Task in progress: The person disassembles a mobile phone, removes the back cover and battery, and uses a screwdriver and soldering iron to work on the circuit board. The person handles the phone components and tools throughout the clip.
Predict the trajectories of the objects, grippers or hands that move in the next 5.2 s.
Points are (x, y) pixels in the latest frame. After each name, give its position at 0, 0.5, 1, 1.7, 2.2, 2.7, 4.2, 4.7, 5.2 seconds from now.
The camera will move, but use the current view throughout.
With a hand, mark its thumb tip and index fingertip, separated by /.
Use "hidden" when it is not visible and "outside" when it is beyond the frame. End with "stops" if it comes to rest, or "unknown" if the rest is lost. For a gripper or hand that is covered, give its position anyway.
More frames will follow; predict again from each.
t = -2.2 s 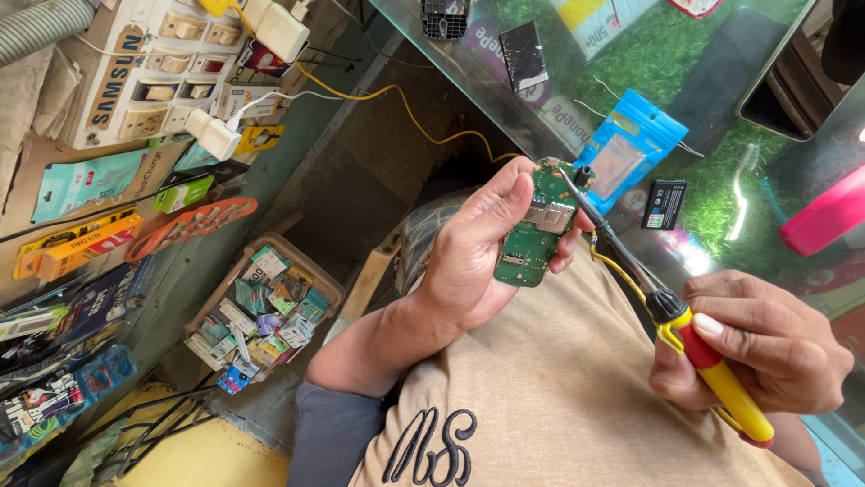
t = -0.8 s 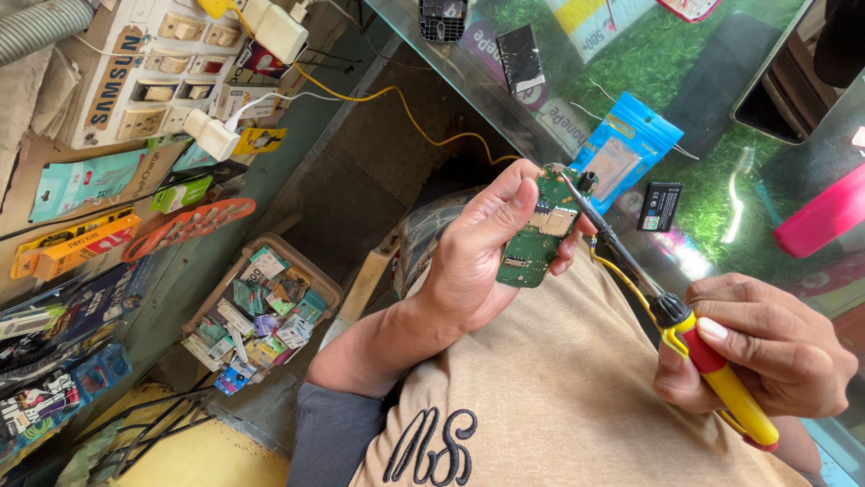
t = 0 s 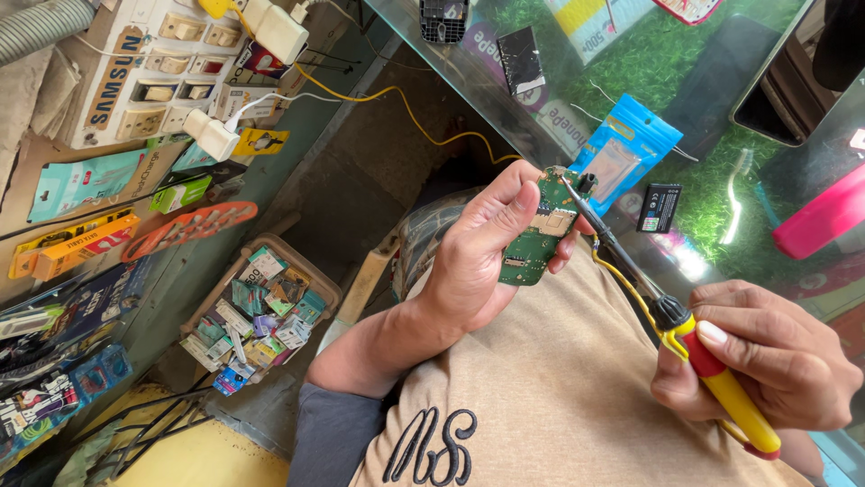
green phone circuit board: (546, 227) (545, 225) (545, 227) (546, 227) (546, 226) (543, 226) (546, 232) (546, 232) (538, 212)
yellow and red soldering iron: (672, 318) (672, 321) (671, 324) (669, 323) (665, 321) (684, 317) (720, 303) (726, 294) (721, 273)
left hand: (522, 185)/(546, 210) (523, 187)/(543, 213) (523, 190)/(544, 211) (524, 191)/(544, 212) (523, 188)/(543, 212) (519, 182)/(547, 206) (523, 191)/(545, 220) (523, 193)/(543, 219) (512, 173)/(552, 182)
right hand: (663, 340)/(715, 319) (659, 361)/(717, 325) (659, 356)/(719, 329) (653, 360)/(717, 331) (646, 359)/(713, 331) (686, 344)/(713, 309) (744, 331)/(739, 303) (759, 326)/(750, 295) (765, 303)/(783, 272)

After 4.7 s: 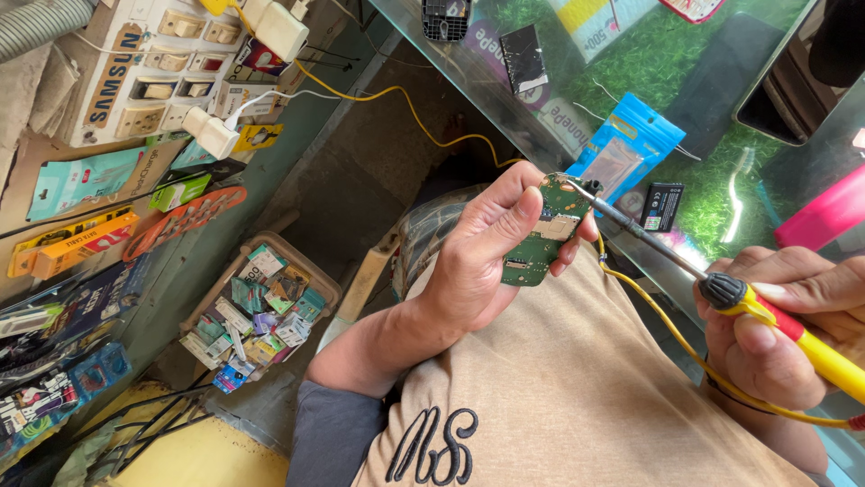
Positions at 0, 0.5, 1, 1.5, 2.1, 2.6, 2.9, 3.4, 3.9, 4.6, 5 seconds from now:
green phone circuit board: (549, 231) (540, 211) (500, 174) (507, 173) stops
yellow and red soldering iron: (727, 294) (723, 272) (740, 251) (624, 238) (603, 236) (601, 237) (598, 237) (593, 240) (594, 247) stops
left hand: (525, 192)/(545, 219) (514, 172)/(554, 181) (504, 169)/(519, 156) (508, 176)/(507, 154) (511, 175)/(511, 151) stops
right hand: (761, 325)/(752, 294) (767, 302)/(784, 272) (770, 278)/(763, 262) (640, 252)/(664, 244) (606, 243)/(633, 244) (602, 248)/(630, 245) (597, 250)/(628, 247) (592, 254)/(621, 250) (587, 263)/(620, 260) (581, 259)/(610, 257) (572, 273)/(607, 262)

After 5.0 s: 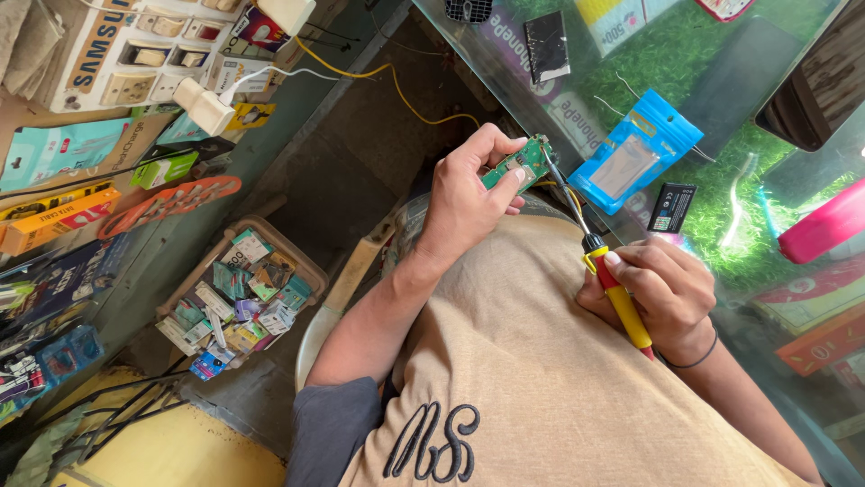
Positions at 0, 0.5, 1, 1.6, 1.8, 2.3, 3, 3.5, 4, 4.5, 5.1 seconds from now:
green phone circuit board: (518, 166) (517, 166) (517, 166) (515, 166) (515, 166) (518, 166) (519, 166) (532, 165) (538, 161) (542, 160) (551, 163)
yellow and red soldering iron: (593, 245) (593, 241) (593, 238) (590, 238) (590, 239) (592, 238) (594, 237) (687, 182) (697, 179) (700, 161) (707, 137)
left hand: (523, 169)/(523, 148) (523, 168)/(523, 150) (523, 168)/(525, 150) (520, 167)/(524, 149) (519, 166)/(523, 148) (523, 167)/(524, 147) (523, 166)/(525, 148) (523, 170)/(529, 145) (522, 165)/(532, 143) (525, 164)/(535, 148) (527, 168)/(541, 154)
right hand: (576, 270)/(613, 260) (579, 263)/(613, 257) (591, 256)/(620, 261) (589, 256)/(616, 259) (588, 257)/(619, 261) (590, 256)/(622, 263) (594, 257)/(625, 264) (701, 203)/(722, 191) (740, 174)/(726, 172) (737, 148)/(730, 152) (734, 130)/(740, 115)

